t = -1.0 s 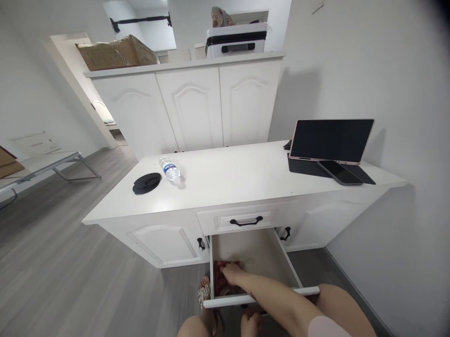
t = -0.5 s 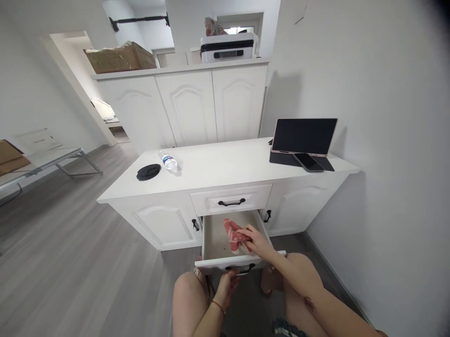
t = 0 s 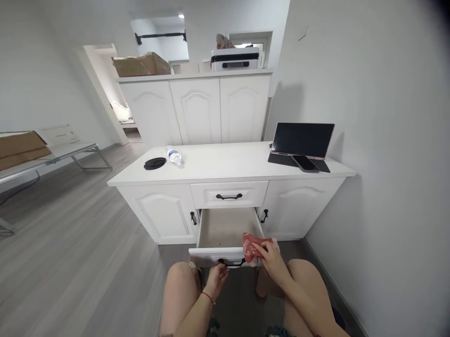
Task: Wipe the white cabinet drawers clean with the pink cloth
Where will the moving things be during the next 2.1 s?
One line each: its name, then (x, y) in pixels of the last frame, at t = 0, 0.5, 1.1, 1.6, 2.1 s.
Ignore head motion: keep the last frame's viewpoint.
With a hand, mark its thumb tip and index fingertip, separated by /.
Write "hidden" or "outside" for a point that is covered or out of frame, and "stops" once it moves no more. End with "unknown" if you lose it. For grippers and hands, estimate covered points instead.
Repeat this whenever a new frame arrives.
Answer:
pink cloth: (255, 247) (260, 248) (224, 250) (204, 249) (234, 249)
left hand: (224, 264)/(222, 263) (229, 262)/(224, 262) (228, 262)/(227, 259) (221, 245)/(226, 245) (233, 266)/(226, 264)
right hand: (262, 253)/(251, 244) (264, 255)/(253, 245) (227, 255)/(217, 250) (204, 261)/(198, 261) (232, 261)/(227, 258)

